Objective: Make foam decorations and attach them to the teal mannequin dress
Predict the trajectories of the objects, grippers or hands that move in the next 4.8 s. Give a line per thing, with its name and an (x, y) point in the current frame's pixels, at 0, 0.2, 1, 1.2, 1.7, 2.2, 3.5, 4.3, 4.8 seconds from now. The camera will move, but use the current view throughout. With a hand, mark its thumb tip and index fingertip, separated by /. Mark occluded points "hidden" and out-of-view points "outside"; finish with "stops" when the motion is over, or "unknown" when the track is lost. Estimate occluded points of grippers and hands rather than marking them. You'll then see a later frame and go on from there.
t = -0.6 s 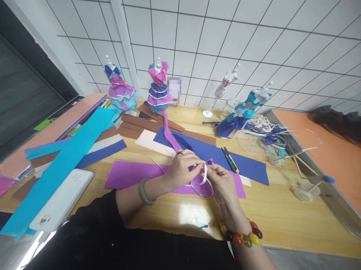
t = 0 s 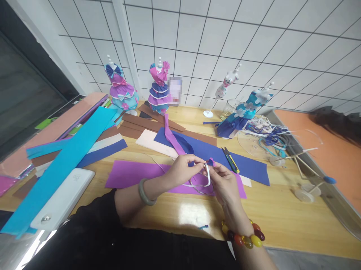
purple and blue foam bow: (209, 162) (209, 162) (206, 159) (205, 159) (204, 157) (200, 158) (200, 167) stops
thin roll of white tape: (202, 182) (203, 184) (198, 181) (195, 180) (195, 178) (197, 179) (193, 191) (192, 192) (192, 193)
yellow and black thread snips: (231, 160) (231, 160) (231, 160) (231, 160) (231, 160) (231, 160) (207, 172) stops
left hand: (204, 165)/(208, 166) (206, 165)/(208, 167) (203, 163)/(203, 161) (202, 163)/(202, 161) (202, 161)/(201, 158) (200, 164)/(198, 158) (202, 176)/(201, 167) (200, 178)/(203, 170) (201, 180)/(203, 169)
right hand: (207, 168)/(209, 163) (207, 167)/(210, 161) (208, 169)/(211, 167) (204, 170)/(204, 172) (203, 173)/(203, 178) (218, 165)/(218, 162) (214, 174)/(212, 181) (214, 175)/(216, 182) (214, 176)/(224, 184)

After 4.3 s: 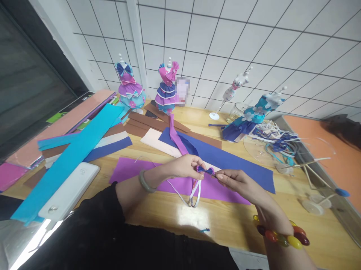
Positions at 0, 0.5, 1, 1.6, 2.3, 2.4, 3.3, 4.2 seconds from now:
purple and blue foam bow: (205, 170) (206, 171) (206, 164) (210, 167) (214, 166) (216, 167) (226, 169) hidden
thin roll of white tape: (195, 194) (195, 195) (195, 194) (197, 194) (198, 199) (199, 200) (213, 202) (220, 197)
yellow and black thread snips: (215, 176) (216, 177) (222, 173) (258, 182) stops
left hand: (205, 180)/(207, 172) (205, 182)/(208, 171) (205, 179)/(207, 165) (207, 183)/(212, 168) (210, 189)/(218, 168) (211, 191)/(219, 168) (212, 182)/(218, 153) (213, 182)/(216, 163)
right hand: (219, 178)/(221, 186) (219, 179)/(228, 188) (229, 178)/(224, 176) (224, 175)/(224, 160) (219, 168)/(218, 159) (221, 168)/(220, 158) (231, 170)/(230, 162) unknown

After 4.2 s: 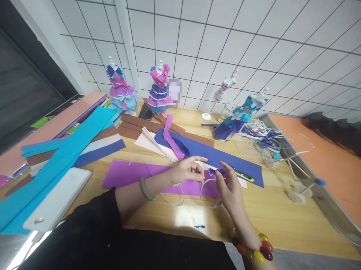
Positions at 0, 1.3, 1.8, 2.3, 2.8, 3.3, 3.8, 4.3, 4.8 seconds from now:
purple and blue foam bow: hidden (211, 190) (209, 190) (213, 190) (223, 189) (222, 181) (214, 181) (210, 177) (212, 168)
thin roll of white tape: (212, 193) (215, 205) (214, 205) (219, 207) stops
left hand: (206, 179)/(208, 161) (204, 184)/(212, 172) (208, 188)/(209, 170) (204, 197)/(212, 179) (204, 205)/(219, 188) (204, 218)/(223, 202) (211, 187)/(207, 173) (207, 177)/(205, 169) (208, 166)/(206, 158)

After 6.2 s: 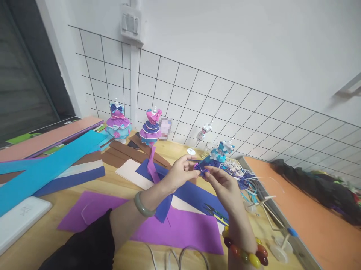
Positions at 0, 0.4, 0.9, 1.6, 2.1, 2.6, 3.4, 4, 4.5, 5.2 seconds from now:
purple and blue foam bow: (201, 170) (200, 170) (202, 169) (198, 168) (201, 172) (202, 172) (202, 171) (198, 170) (197, 164) (193, 165)
left hand: (201, 172)/(198, 159) (200, 171)/(198, 159) (199, 167)/(195, 157) (198, 170)/(196, 156) (200, 174)/(201, 158) (201, 174)/(198, 160) (203, 177)/(201, 163) (200, 175)/(199, 163) (196, 166)/(192, 157) (197, 167)/(193, 157)
right hand: (207, 174)/(205, 169) (206, 173)/(205, 165) (208, 170)/(208, 163) (203, 171)/(202, 163) (205, 171)/(206, 163) (206, 170)/(207, 162) (206, 170)/(208, 162) (203, 171)/(205, 162) (205, 170)/(206, 161) (200, 171)/(202, 162)

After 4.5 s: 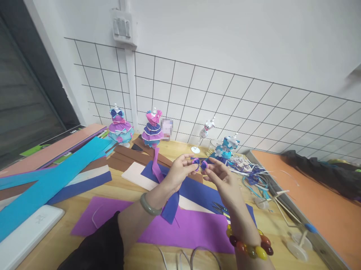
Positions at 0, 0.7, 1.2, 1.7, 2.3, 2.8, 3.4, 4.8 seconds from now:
left hand: (200, 166)/(195, 156) (200, 166)/(196, 156) (200, 166)/(197, 156) (199, 165)/(195, 155) (205, 173)/(201, 159) (199, 162)/(196, 155) (202, 169)/(198, 157) (195, 165)/(193, 154)
right hand: (209, 169)/(209, 159) (204, 170)/(205, 160) (205, 170)/(206, 160) (198, 171)/(201, 161) (207, 170)/(208, 159) (211, 168)/(213, 158) (214, 166)/(212, 159) (195, 170)/(195, 163)

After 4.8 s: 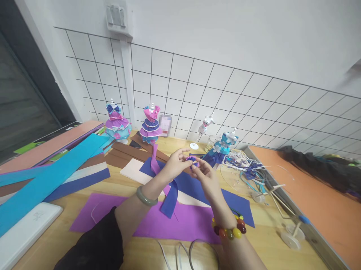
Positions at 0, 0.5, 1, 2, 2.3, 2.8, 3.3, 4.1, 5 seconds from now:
purple and blue foam bow: (192, 161) (190, 162) (194, 168) (213, 171) (220, 174) (218, 174) (204, 174) stops
left hand: (194, 161)/(192, 150) (191, 163)/(190, 152) (195, 170)/(194, 158) (206, 162)/(203, 159) (208, 160)/(203, 156) (201, 165)/(194, 158) (202, 165)/(196, 158) stops
right hand: (194, 166)/(194, 159) (192, 166)/(191, 166) (196, 172)/(195, 171) (217, 176)/(216, 175) (223, 178)/(223, 178) (221, 178)/(221, 177) (208, 176)/(206, 177) (205, 175)/(204, 175) (206, 174)/(204, 174)

